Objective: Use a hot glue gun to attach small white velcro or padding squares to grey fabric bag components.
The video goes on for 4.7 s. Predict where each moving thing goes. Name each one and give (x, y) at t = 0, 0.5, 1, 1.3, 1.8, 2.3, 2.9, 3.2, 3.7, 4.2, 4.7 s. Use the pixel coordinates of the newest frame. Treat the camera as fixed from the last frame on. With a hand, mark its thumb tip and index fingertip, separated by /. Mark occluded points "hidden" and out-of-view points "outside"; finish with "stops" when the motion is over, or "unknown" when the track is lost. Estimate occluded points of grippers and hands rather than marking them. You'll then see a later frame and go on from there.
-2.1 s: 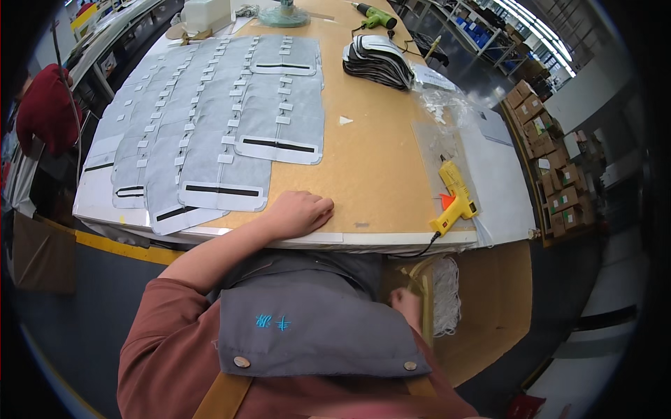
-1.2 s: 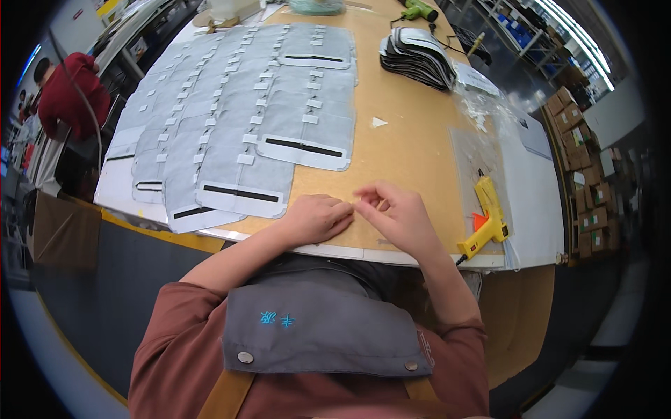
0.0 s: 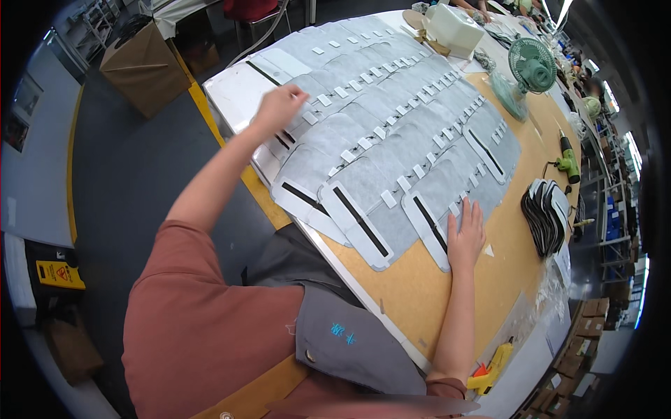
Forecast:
grey fabric panel with zipper slot: (299, 126) (299, 126) (290, 113) (284, 84) (337, 16) (381, 173) (385, 229) (383, 228) (382, 228) (383, 230) (380, 242)
grey fabric panel with zipper slot: hidden hidden hidden (352, 79) (352, 79) (352, 79) (352, 79) (352, 79) (359, 70) (372, 54) (457, 141)
left hand: (309, 99)/(304, 101) (306, 79)/(290, 83) (292, 101)/(292, 91) (269, 68)/(270, 54) (330, 28)/(341, 4) (359, 155)/(364, 132) (367, 145)/(368, 124) (344, 56)/(332, 50) (351, 62)/(335, 62) (341, 24)/(332, 18) outside

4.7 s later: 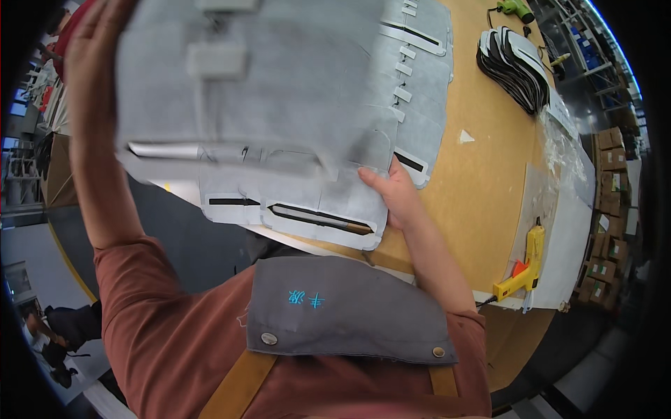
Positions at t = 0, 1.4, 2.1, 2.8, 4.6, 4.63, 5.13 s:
grey fabric panel with zipper slot: (327, 201) (341, 122) (342, 128) (339, 128) (334, 113) (335, 113) hidden
grey fabric panel with zipper slot: (246, 89) (327, 178) (329, 187) (327, 190) (317, 186) (317, 186) hidden
bunch of grey zipper-slot panels: (249, 5) (249, 5) (251, 6) outside outside (245, 12) (317, 207)
left hand: (131, 1)/outside outside/(228, 2) outside outside outside outside (261, 150)/(260, 151)
right hand: (363, 169)/(360, 151) (368, 187)/(370, 171) (369, 195)/(368, 181) (367, 195)/(365, 184) (359, 173)/(354, 159) (359, 172)/(354, 158) (376, 151)/(359, 145)

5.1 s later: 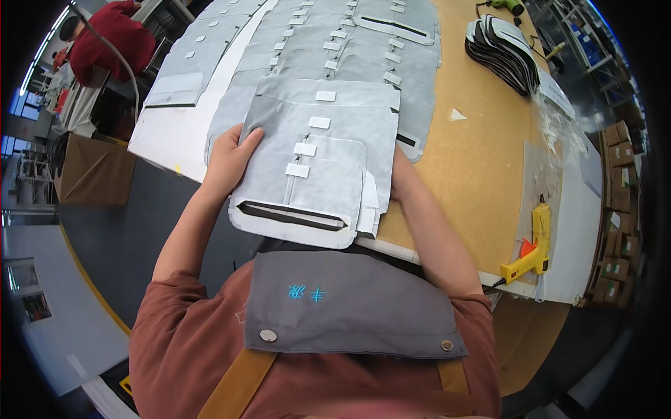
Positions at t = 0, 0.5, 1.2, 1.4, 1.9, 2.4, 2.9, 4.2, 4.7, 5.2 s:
bunch of grey zipper-slot panels: (309, 173) (310, 165) (310, 166) (310, 167) (310, 171) (309, 150) (308, 148) (315, 162) (309, 159) (316, 159)
large grey panel with black edge: (330, 92) (327, 88) (330, 88) (329, 88) (329, 89) (342, 86) (340, 88) (335, 96) (326, 68) (212, 52)
left hand: (262, 132)/(263, 136) (261, 130)/(257, 131) (259, 144)/(247, 121) (273, 166)/(273, 123) (270, 167)/(276, 129) (279, 131)/(277, 110) (280, 124)/(288, 94) (301, 83)/(303, 70) (279, 33)/(279, 25) outside
right hand: (368, 130)/(355, 130) (382, 118)/(351, 121) (380, 121)/(355, 122) (379, 121)/(355, 122) (378, 123)/(353, 124) (375, 124)/(351, 126) (383, 119)/(352, 120) (383, 128)/(356, 133) (390, 119)/(357, 125) (399, 117)/(358, 122)

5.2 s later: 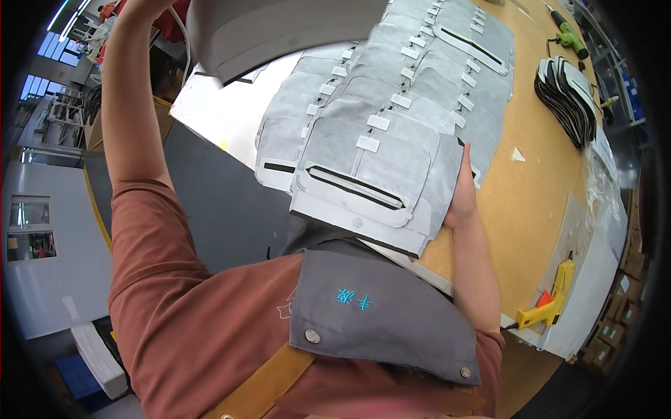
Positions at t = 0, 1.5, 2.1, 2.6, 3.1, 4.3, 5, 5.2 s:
bunch of grey zipper-slot panels: (369, 162) (375, 170) (439, 170) (456, 165) (447, 172) hidden (638, 189) (632, 178)
green heat gun with cord: (570, 39) (570, 39) (570, 39) (570, 39) (570, 39) (570, 39) (572, 40) (557, 33)
left hand: outside (333, 173)/(339, 162) (240, 139)/(246, 131) (288, 130)/(295, 125) (284, 124)/(291, 114) (579, 66)/(574, 62) (575, 95)/(573, 86) (578, 60)/(578, 58)
right hand: (466, 143)/(422, 136) (407, 171)/(419, 144) (482, 181)/(495, 160) (490, 188)/(498, 164) (476, 196)/(482, 173) unknown

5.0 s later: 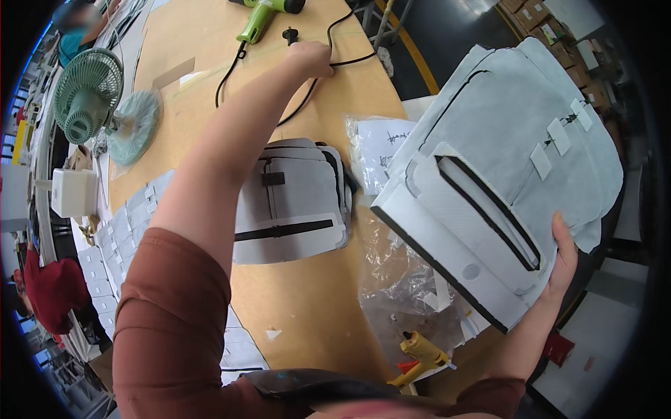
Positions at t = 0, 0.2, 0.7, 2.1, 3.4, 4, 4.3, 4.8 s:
bunch of grey zipper-slot panels: (503, 178) (478, 174) (305, 77) (312, 84) (306, 59) stops
green heat gun with cord: (264, 10) (247, 25) hidden (255, 39) (251, 5) stops
stack of large grey black-edged panels: (127, 310) (127, 310) (127, 310) (127, 310) (127, 310) (127, 310) (177, 324) (180, 336)
left hand: (326, 74)/(318, 62) (294, 25)/(293, 19) (206, 14)/(206, 16) outside (202, 367)/(202, 367) (128, 350)/(119, 342) (132, 351)/(122, 339) (128, 354)/(124, 349)
right hand: (558, 216)/(546, 196) (542, 210)/(530, 189) (354, 50)/(347, 39) (351, 58)/(361, 31) unknown

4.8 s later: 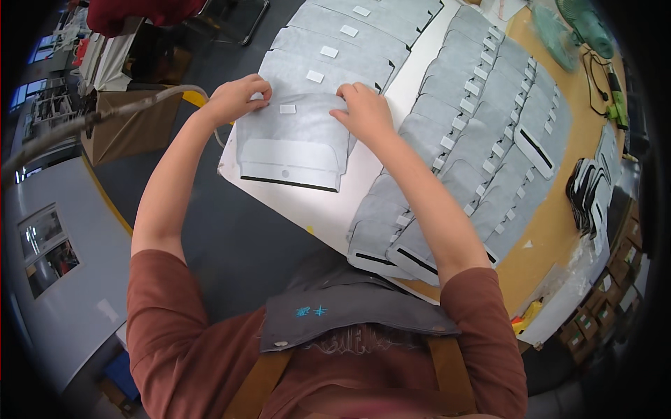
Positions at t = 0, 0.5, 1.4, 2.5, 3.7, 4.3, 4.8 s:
stack of large grey black-edged panels: (291, 139) (294, 134) (314, 87) (326, 71) (333, 60) (345, 38) (360, 24)
left hand: (261, 109)/(263, 98) (261, 89)/(264, 82) (289, 48)/(298, 33) (304, 24)/(315, 20) (309, 17)/(317, 7) (324, 0)/outside outside
right hand: (336, 114)/(344, 103) (336, 127)/(341, 126) (359, 75)/(371, 68) (378, 64)/(386, 51) (378, 48)/(389, 43) (389, 31)/(407, 24) (395, 22)/(401, 16)

